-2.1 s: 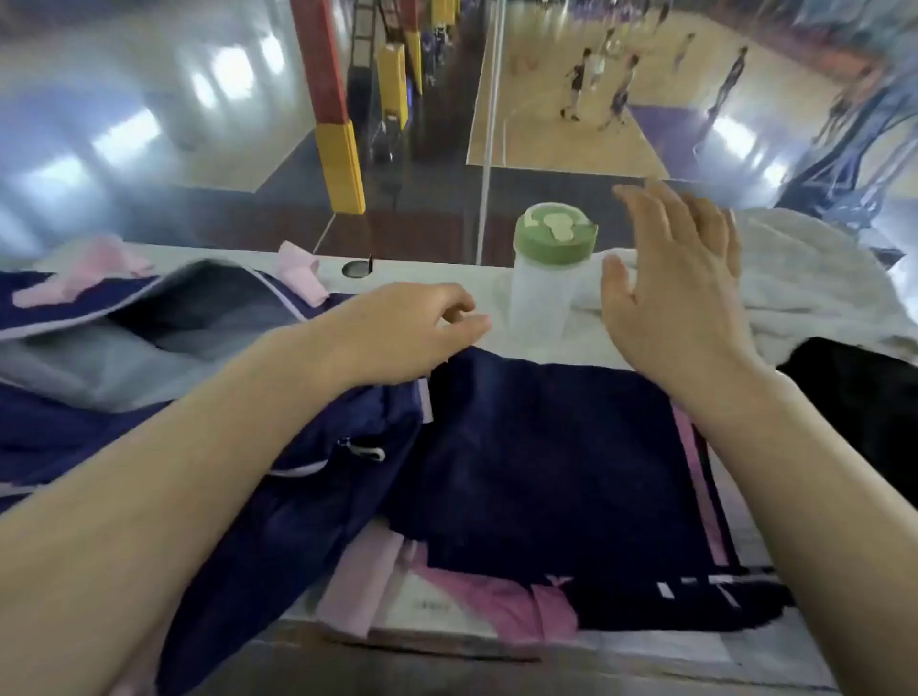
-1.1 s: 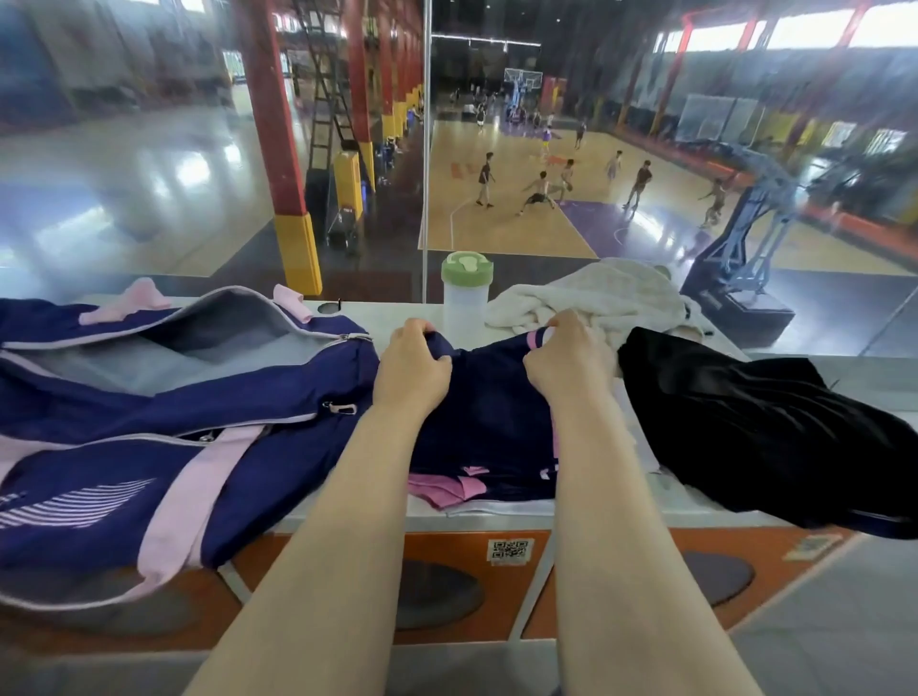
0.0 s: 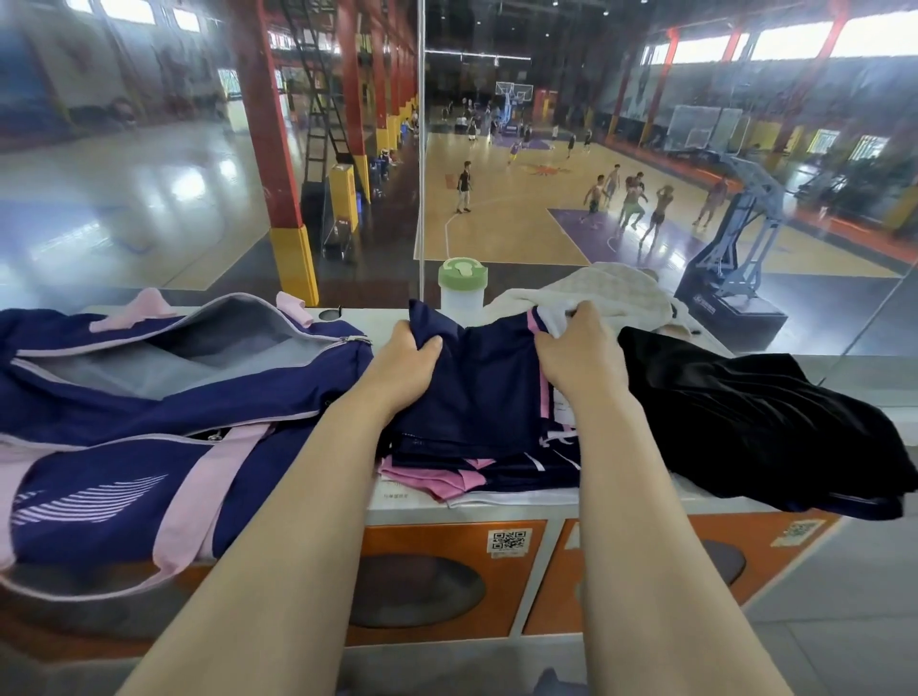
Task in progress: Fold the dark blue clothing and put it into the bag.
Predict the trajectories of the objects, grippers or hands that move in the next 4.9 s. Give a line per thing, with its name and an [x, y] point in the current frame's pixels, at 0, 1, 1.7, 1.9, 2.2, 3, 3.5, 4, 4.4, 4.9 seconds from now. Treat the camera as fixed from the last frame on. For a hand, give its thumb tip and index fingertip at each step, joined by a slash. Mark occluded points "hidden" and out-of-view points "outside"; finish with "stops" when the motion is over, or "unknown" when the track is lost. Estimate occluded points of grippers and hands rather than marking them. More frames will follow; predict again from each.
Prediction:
navy duffel bag with pink straps: [172, 423] [172, 423] [172, 423] [141, 419] [155, 412] [198, 437] [199, 439] [202, 436] [204, 439] [190, 431]
navy shorts with pink stripe and white edge: [480, 385] [442, 355] [364, 407] [379, 395] [404, 387] [383, 365] [329, 370] [297, 340] [317, 341] [341, 330]
left hand: [435, 332]/[429, 330] [411, 357]/[417, 340] [340, 389]/[353, 363] [248, 377]/[261, 374] [226, 429]/[242, 427] [239, 322]/[230, 319] [253, 347]/[249, 319] [200, 357]/[221, 322] [218, 382]/[251, 343] [204, 305]/[228, 281]
right hand: [550, 334]/[569, 321] [497, 328]/[504, 335] [375, 358]/[386, 350] [401, 354]/[412, 342] [423, 352]/[430, 344] [403, 341]/[396, 337] [352, 343]/[330, 353] [325, 328]/[302, 333] [340, 329]/[326, 331] [370, 311]/[341, 309]

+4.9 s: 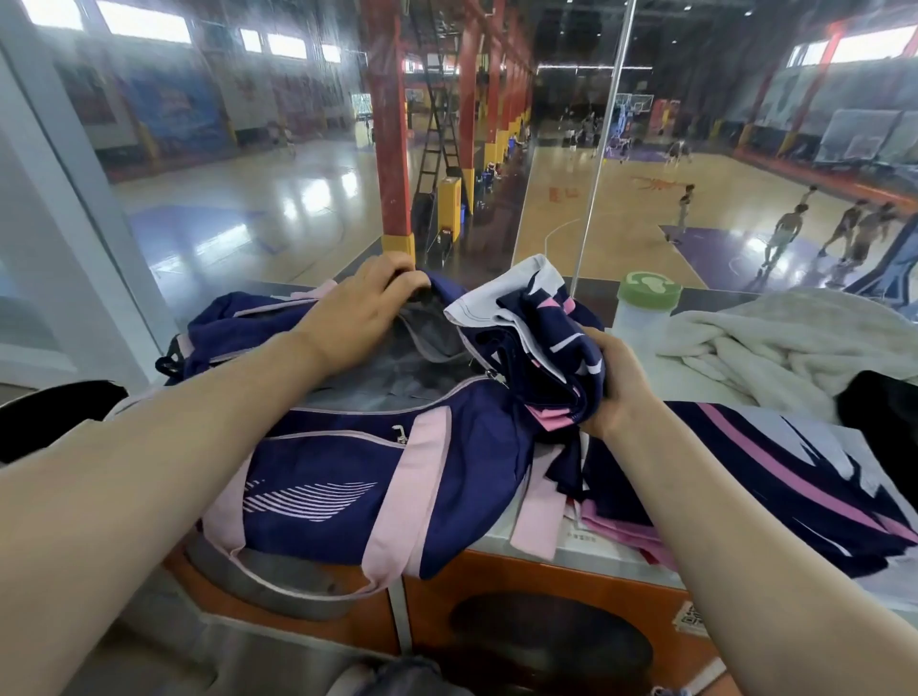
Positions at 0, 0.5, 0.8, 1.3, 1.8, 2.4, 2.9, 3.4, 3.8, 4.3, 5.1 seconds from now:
navy duffel bag with pink straps: [359, 428] [338, 423] [333, 470] [342, 470] [342, 470] [362, 452] [371, 464] [354, 419] [349, 418] [356, 412] [379, 399]
navy shorts with pink stripe and white edge: [534, 344] [477, 393] [393, 398] [417, 406] [413, 405] [418, 388] [438, 398] [470, 404] [470, 384] [458, 362] [462, 351]
left hand: [398, 306]/[421, 284] [384, 254]/[421, 272] [408, 295]/[430, 257] [390, 354]/[380, 350] [420, 379]/[423, 379] [430, 371]/[433, 389] [455, 378]/[464, 381] [473, 373]/[473, 359] [470, 387]/[456, 355] [491, 416]/[492, 370] [337, 371]/[332, 282]
right hand: [562, 327]/[530, 322] [481, 343]/[471, 352] [413, 368]/[406, 364] [434, 369]/[436, 361] [439, 352]/[446, 374] [447, 447]/[467, 466] [490, 399]/[467, 320] [484, 405]/[470, 319] [487, 415]/[475, 322] [487, 426]/[470, 326] [477, 386]/[474, 284]

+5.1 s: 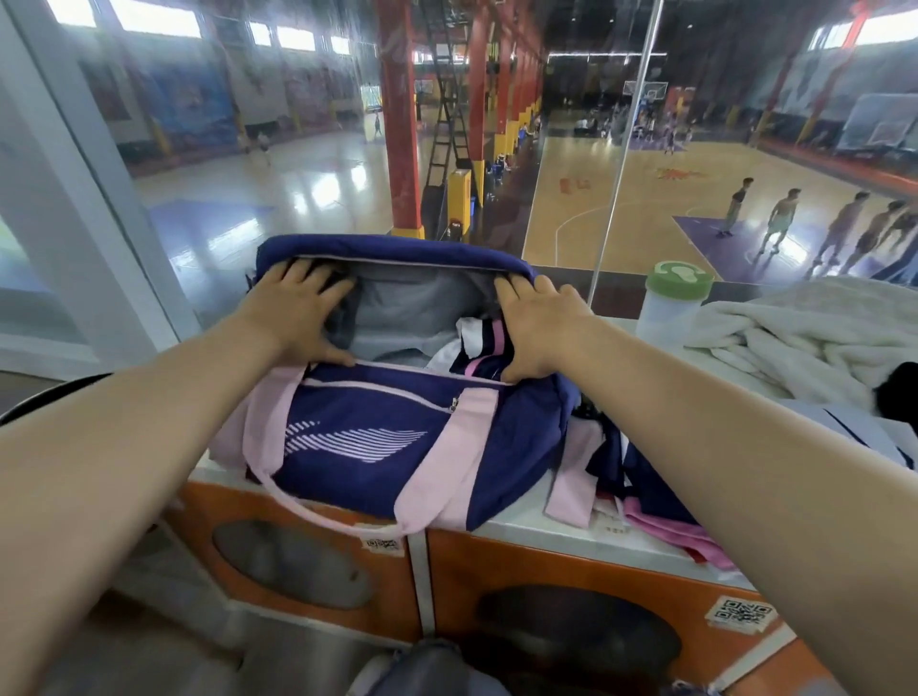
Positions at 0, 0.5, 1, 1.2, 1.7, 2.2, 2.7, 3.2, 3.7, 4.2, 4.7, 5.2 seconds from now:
navy duffel bag with pink straps: [402, 390] [403, 383] [395, 370] [375, 364] stops
navy jersey with pink trim: [667, 488] [667, 488] [667, 488] [729, 471] [739, 467] [729, 463] [765, 494] [765, 477] [824, 451] [812, 447] [812, 466] [836, 478]
left hand: [361, 362]/[355, 273] [393, 364]/[392, 315] [559, 399]/[564, 355] [640, 416]/[632, 386] [660, 426]/[607, 388] [650, 437]/[628, 422] [688, 441]/[703, 410] [723, 396]/[693, 427] [875, 542]/[822, 421] [915, 564]/[894, 493] [807, 464]/[752, 432] [869, 441]/[822, 420]
right hand: [502, 377]/[499, 275] [497, 363]/[495, 291] [655, 410]/[656, 345] [749, 445]/[750, 409] [725, 474]/[737, 433] [729, 478]/[736, 438] [701, 362]/[688, 391] [741, 393]/[710, 377] [798, 377]/[776, 368] [846, 392]/[829, 378] [847, 414]/[866, 407] [878, 411]/[893, 386]

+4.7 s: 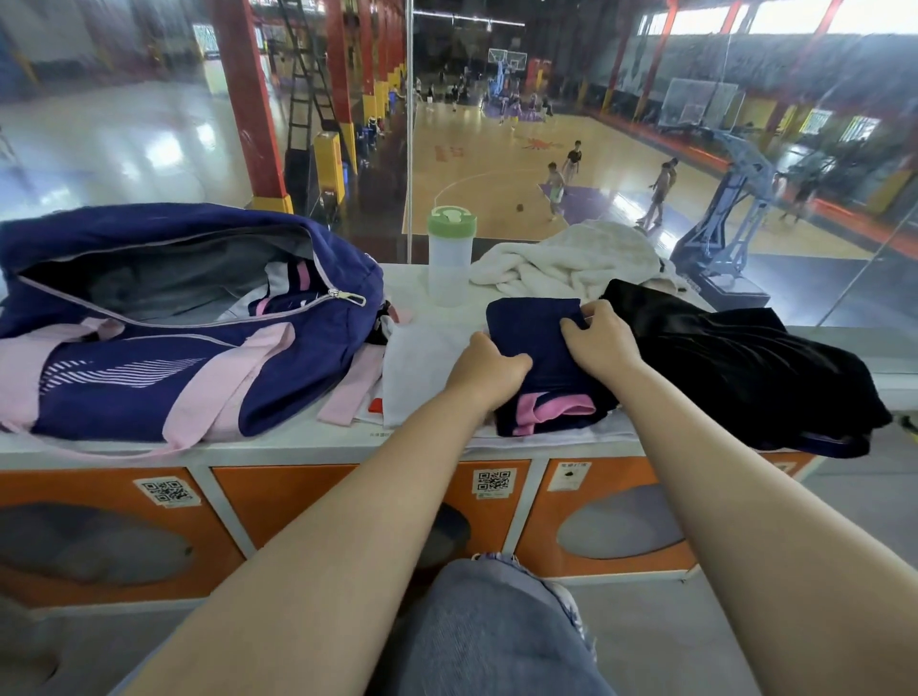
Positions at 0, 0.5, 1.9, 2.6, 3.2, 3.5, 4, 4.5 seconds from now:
navy duffel bag with pink straps: [186, 330] [186, 330] [186, 330] [211, 342] [222, 362] [218, 357] [244, 358] [223, 355]
navy jersey with pink trim: [548, 362] [552, 364] [199, 343] [211, 322] [206, 322] [168, 305] [173, 284] [175, 287]
left hand: [527, 356]/[501, 340] [555, 329]/[538, 321] [178, 311]/[165, 273] [123, 313]/[159, 317] [167, 349]/[158, 364] [166, 351]/[174, 354] [135, 254]/[155, 229] [144, 308]/[149, 300]
right hand: [566, 318]/[585, 312] [570, 308]/[583, 290] [230, 299]/[210, 208] [230, 264]/[220, 251] [199, 280]/[205, 272] [161, 298]/[185, 276] [155, 318]/[187, 279] [154, 316]/[188, 282]

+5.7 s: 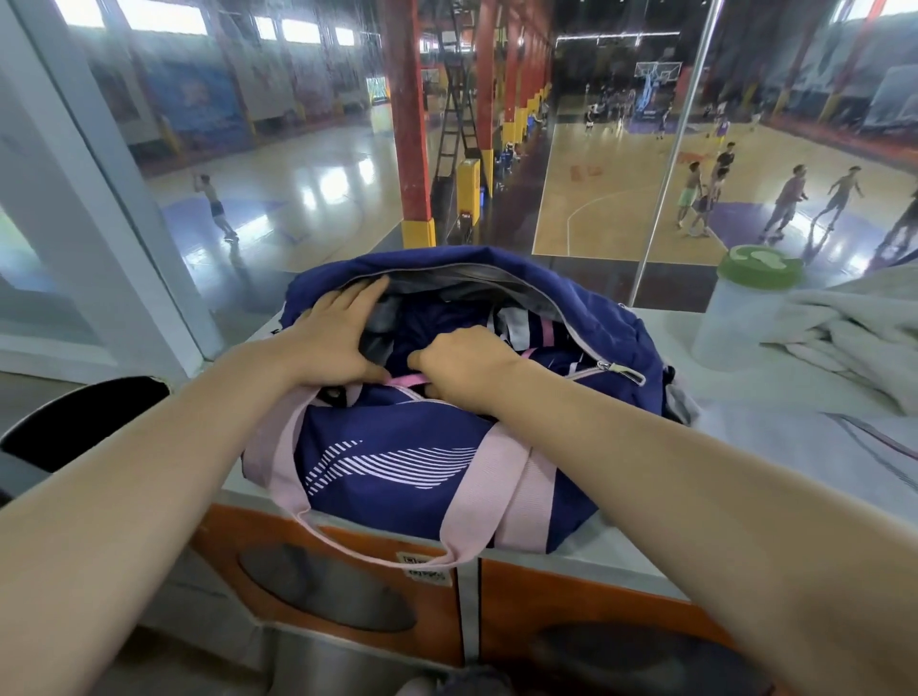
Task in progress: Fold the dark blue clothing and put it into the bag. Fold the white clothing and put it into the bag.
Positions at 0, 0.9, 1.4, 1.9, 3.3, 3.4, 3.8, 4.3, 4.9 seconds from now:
navy jersey with pink trim: [438, 327] [453, 334] [417, 334] stops
white garment with red trim: [810, 452] [810, 452] [810, 452] [796, 454] [777, 450] [744, 450] [661, 452] [696, 438] [708, 446]
left hand: [394, 376]/[385, 274] [439, 339]/[434, 311] [570, 366]/[574, 348] [740, 455]/[705, 422] [715, 473]/[699, 419] [682, 457]/[670, 405] [659, 371]/[652, 326] outside outside
right hand: [431, 368]/[419, 359] [454, 356]/[473, 317] [624, 403]/[614, 378] [810, 491]/[768, 425] [789, 487]/[760, 446] [816, 480]/[781, 435] [830, 480]/[911, 445] outside outside

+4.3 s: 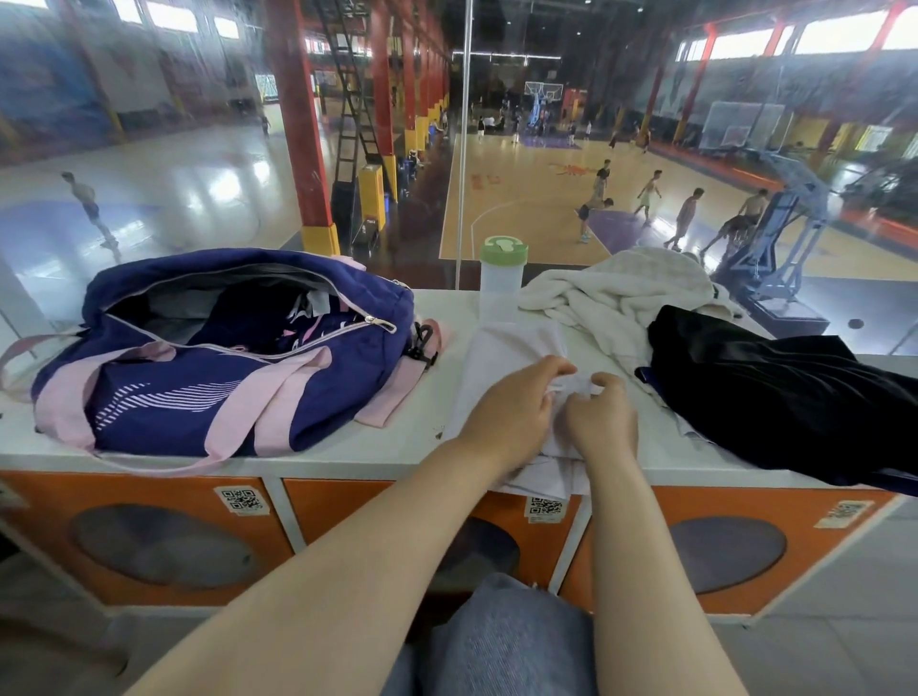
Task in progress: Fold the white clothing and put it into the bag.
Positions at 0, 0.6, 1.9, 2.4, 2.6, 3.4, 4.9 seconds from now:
navy duffel bag with pink straps: [229, 359] [229, 359] [229, 359] [229, 359] [229, 359] [207, 357] [266, 381]
white garment with red trim: [516, 395] [523, 399] [540, 423] [517, 419] [466, 388] [344, 371] [379, 399]
left hand: [551, 386]/[572, 362] [588, 444]/[589, 434] [506, 410]/[486, 361] [488, 356]/[485, 364] [424, 330]/[424, 324] [223, 373]/[226, 356] [242, 406]/[244, 403]
right hand: [582, 400]/[598, 376] [566, 358]/[574, 398] [525, 376]/[527, 378] [487, 351]/[502, 342] [432, 307]/[433, 300] [306, 307]/[297, 292] [324, 318]/[317, 323]

